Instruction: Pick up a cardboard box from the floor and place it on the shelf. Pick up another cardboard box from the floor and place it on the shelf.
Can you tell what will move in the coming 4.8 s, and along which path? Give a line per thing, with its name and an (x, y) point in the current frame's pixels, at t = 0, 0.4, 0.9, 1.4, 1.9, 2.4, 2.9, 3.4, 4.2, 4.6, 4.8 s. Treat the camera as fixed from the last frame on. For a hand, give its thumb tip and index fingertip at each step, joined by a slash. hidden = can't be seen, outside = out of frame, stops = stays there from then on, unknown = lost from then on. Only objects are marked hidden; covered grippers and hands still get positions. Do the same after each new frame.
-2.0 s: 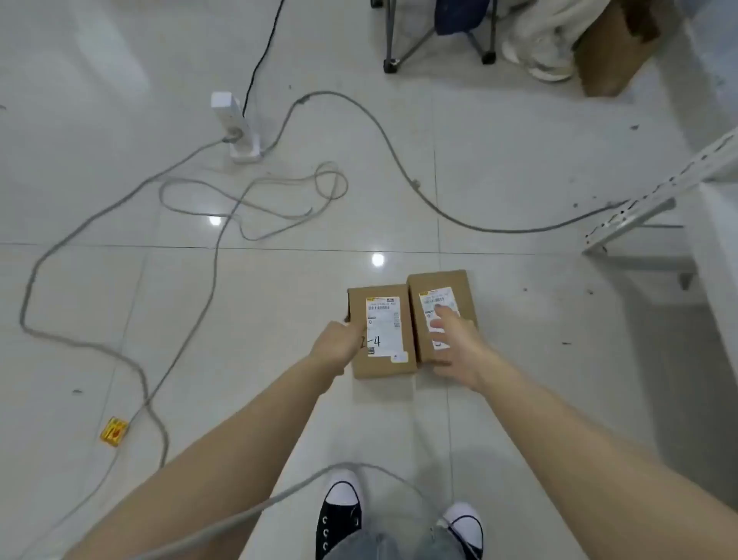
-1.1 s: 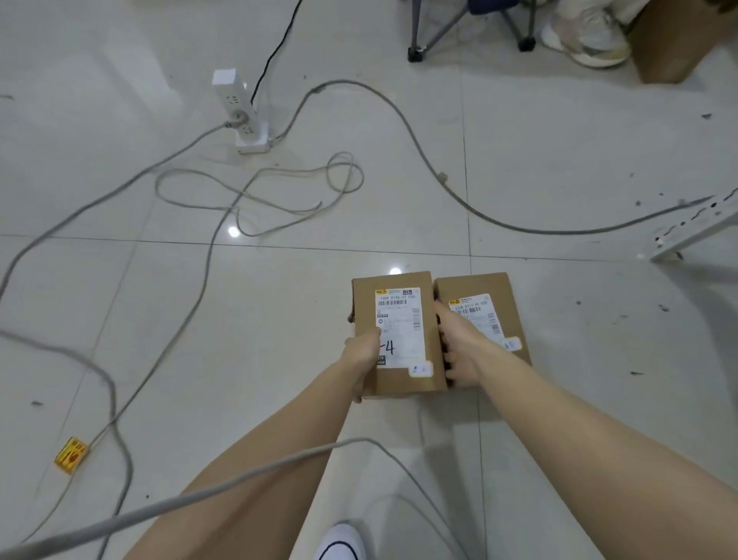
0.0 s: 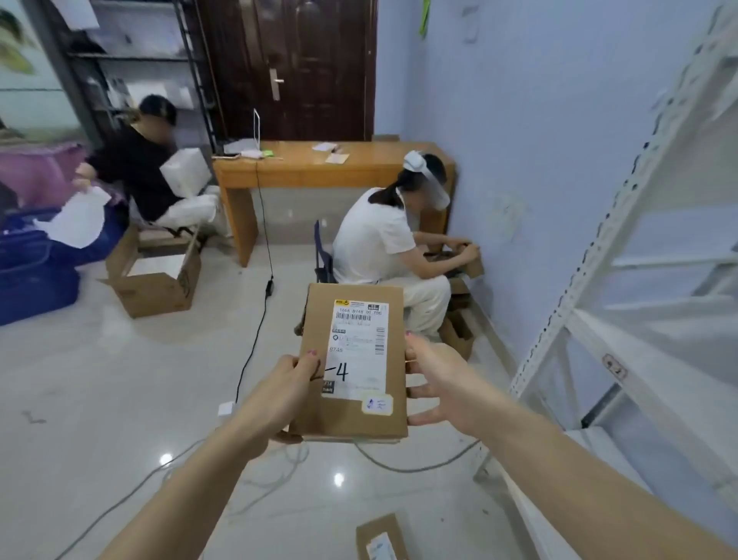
cardboard box with green and white tape: (352, 363) (421, 256) outside outside outside outside outside outside stops
left hand: (311, 349)/(313, 366) (376, 218)/(378, 250) outside/(727, 48) unknown
right hand: (400, 330)/(380, 356) (493, 239)/(468, 250) outside unknown

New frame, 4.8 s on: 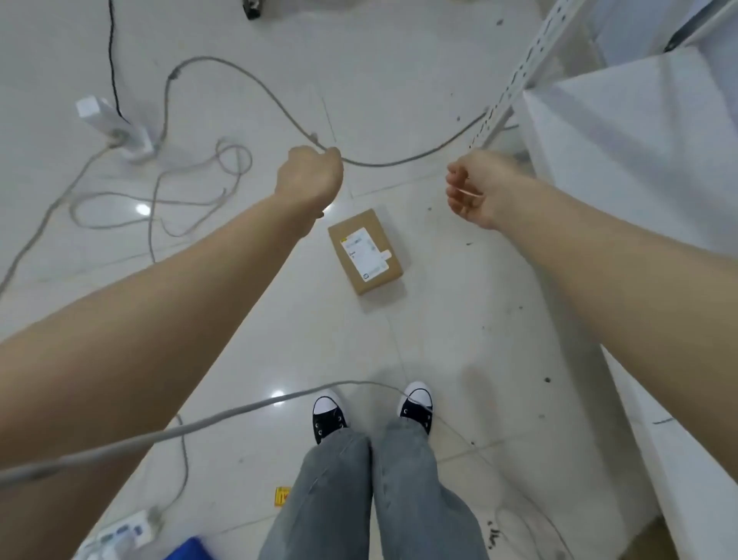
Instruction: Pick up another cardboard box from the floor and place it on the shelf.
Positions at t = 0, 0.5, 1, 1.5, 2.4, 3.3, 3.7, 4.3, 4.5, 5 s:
cardboard box with handwritten numbers on its side: (366, 252) (366, 252) (366, 252) (370, 277) (372, 263) hidden hidden hidden hidden hidden
left hand: (323, 157)/(318, 167) (344, 250)/(341, 257) (351, 257)/(347, 264) (352, 274)/(349, 283) (346, 257)/(349, 271) unknown
right hand: (455, 177)/(447, 174) (415, 239)/(403, 240) (399, 257)/(390, 259) (394, 286)/(388, 288) (398, 283)/(383, 278) unknown

